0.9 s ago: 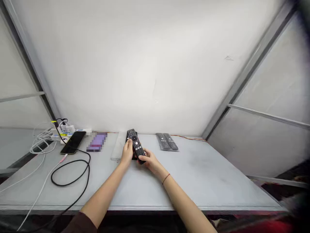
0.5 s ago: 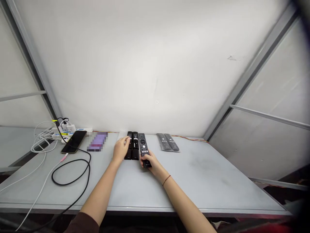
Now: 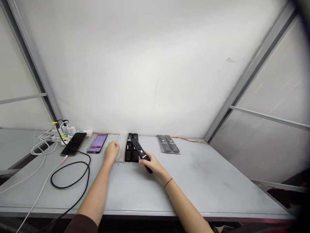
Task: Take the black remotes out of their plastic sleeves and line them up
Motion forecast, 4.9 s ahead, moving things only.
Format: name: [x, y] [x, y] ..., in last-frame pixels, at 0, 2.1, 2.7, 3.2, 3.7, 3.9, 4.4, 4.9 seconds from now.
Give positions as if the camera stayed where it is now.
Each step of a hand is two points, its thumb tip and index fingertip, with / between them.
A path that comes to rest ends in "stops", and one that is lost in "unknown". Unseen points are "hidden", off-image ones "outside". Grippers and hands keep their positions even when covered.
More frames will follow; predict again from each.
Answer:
black remote: [142, 155] [135, 155] [132, 151] [130, 153] [133, 150] [128, 148] [132, 144] [136, 146]
clear plastic sleeve: [121, 147] [127, 141] [131, 147] [130, 155] [134, 154] [129, 151] [132, 146] [136, 147]
left hand: [118, 145]/[118, 146] [125, 143]/[132, 141] [128, 144]/[135, 146] [123, 141]/[132, 141] [129, 142]/[137, 146] [127, 141]/[132, 141] [133, 140]/[135, 139] [138, 144]/[140, 144]
right hand: [140, 162]/[139, 157] [135, 164]/[138, 149] [137, 167]/[135, 149] [135, 168]/[131, 157] [137, 160]/[135, 153] [140, 159]/[134, 157] [136, 167]/[130, 162] [137, 166]/[133, 164]

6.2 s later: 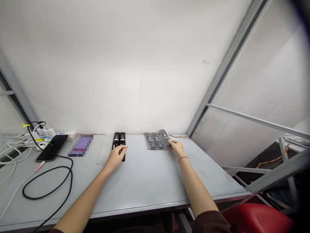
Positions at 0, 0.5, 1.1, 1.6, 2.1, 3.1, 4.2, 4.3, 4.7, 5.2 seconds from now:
black remote: [123, 145] [123, 145] [120, 144] [126, 156] [125, 144] [122, 142] [120, 142] [123, 142] [130, 144] [123, 142]
black battery cover: hidden [122, 157] [122, 155] [127, 171] [135, 164] [122, 150] hidden hidden hidden hidden
left hand: [126, 150]/[128, 148] [124, 149]/[127, 148] [114, 144]/[118, 143] [132, 151]/[127, 152] [130, 146]/[127, 143] [122, 139]/[124, 140] [116, 137]/[116, 138] [121, 138]/[119, 137] [131, 146]/[129, 137] [115, 137]/[122, 136]

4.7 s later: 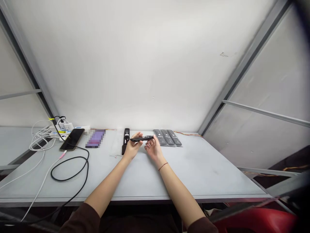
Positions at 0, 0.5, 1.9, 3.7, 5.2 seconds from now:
black remote: [142, 138] [135, 137] [134, 157] [134, 151] [130, 143]
clear plastic sleeve: hidden hidden hidden [123, 135] [129, 141]
left hand: [142, 140]/[140, 132] [127, 132]/[133, 131] unknown
right hand: [154, 135]/[151, 140] [142, 144]/[142, 142] [136, 166]/[129, 156] [133, 158]/[131, 147] [131, 156]/[129, 143]

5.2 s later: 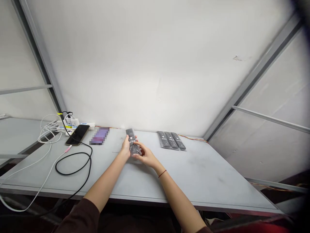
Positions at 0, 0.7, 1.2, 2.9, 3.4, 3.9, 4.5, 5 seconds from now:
black remote: [133, 142] [135, 138] [134, 136] [142, 133] [191, 141] [187, 141] stops
black remote: [130, 138] [130, 138] [130, 138] [130, 138] [130, 138] [130, 138] [130, 139] [133, 146]
clear plastic sleeve: [133, 141] [136, 141] [135, 139] [142, 133] [191, 141] [187, 141] stops
black battery cover: [130, 149] [130, 149] [130, 149] [130, 149] [130, 149] [130, 149] [129, 148] [134, 157]
left hand: [129, 135]/[137, 137] [135, 138]/[139, 138] [134, 137]/[137, 137] [143, 141]/[143, 139] [140, 140]/[140, 138] [134, 138]/[135, 137] [125, 136]/[127, 134] [136, 144]/[131, 147]
right hand: [134, 156]/[133, 143] [138, 150]/[138, 144] [142, 150]/[138, 144] [148, 141]/[147, 143] [195, 143]/[194, 145] [193, 144]/[195, 144] [125, 154]/[129, 145] [132, 165]/[132, 154]

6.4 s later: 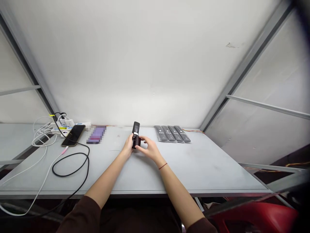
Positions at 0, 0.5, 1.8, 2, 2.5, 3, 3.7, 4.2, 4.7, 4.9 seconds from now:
black remote: [136, 135] [135, 134] [134, 135] [137, 135] [148, 136] [139, 134] [144, 141] [141, 144] [140, 152] [140, 152]
left hand: [133, 134]/[137, 137] [133, 134]/[138, 135] [132, 132]/[129, 131] [131, 131]/[128, 130] [147, 140]/[145, 131] [134, 131]/[137, 132] [122, 136]/[118, 132] [120, 137]/[118, 134] [124, 135]/[116, 130] [124, 135]/[117, 130]
right hand: [137, 147]/[138, 138] [136, 149]/[134, 138] [140, 142]/[139, 136] [148, 136]/[146, 133] [159, 131]/[154, 135] [143, 142]/[144, 139] [140, 144]/[143, 140] [139, 150]/[140, 144] [141, 159]/[138, 152] [140, 159]/[137, 152]

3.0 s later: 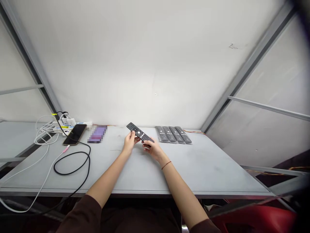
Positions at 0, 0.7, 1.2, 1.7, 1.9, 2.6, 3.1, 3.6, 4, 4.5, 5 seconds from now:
black remote: [140, 134] [145, 141] [142, 144] [141, 152] [141, 152] [141, 151] [141, 146] [141, 145] [140, 145] [141, 140] [131, 145]
clear plastic sleeve: [118, 138] [118, 139] [121, 138] [120, 136] [120, 135] [124, 136] [127, 135] [127, 136] [127, 134] [132, 128] [123, 131]
left hand: [135, 130]/[138, 132] [123, 136]/[119, 132] [121, 136]/[119, 134] [125, 135]/[117, 130] [125, 135]/[118, 130] [127, 134]/[121, 129] [130, 133]/[122, 128] [135, 136]/[126, 130] [136, 135]/[124, 130] [142, 137]/[141, 138] [124, 132]/[130, 131]
right hand: [144, 142]/[145, 139] [141, 144]/[144, 140] [140, 150]/[140, 144] [142, 159]/[139, 152] [141, 159]/[138, 151] [140, 157]/[139, 151] [139, 151]/[140, 143] [140, 150]/[140, 142] [139, 151]/[139, 142] [139, 147]/[142, 141] [134, 159]/[132, 139]

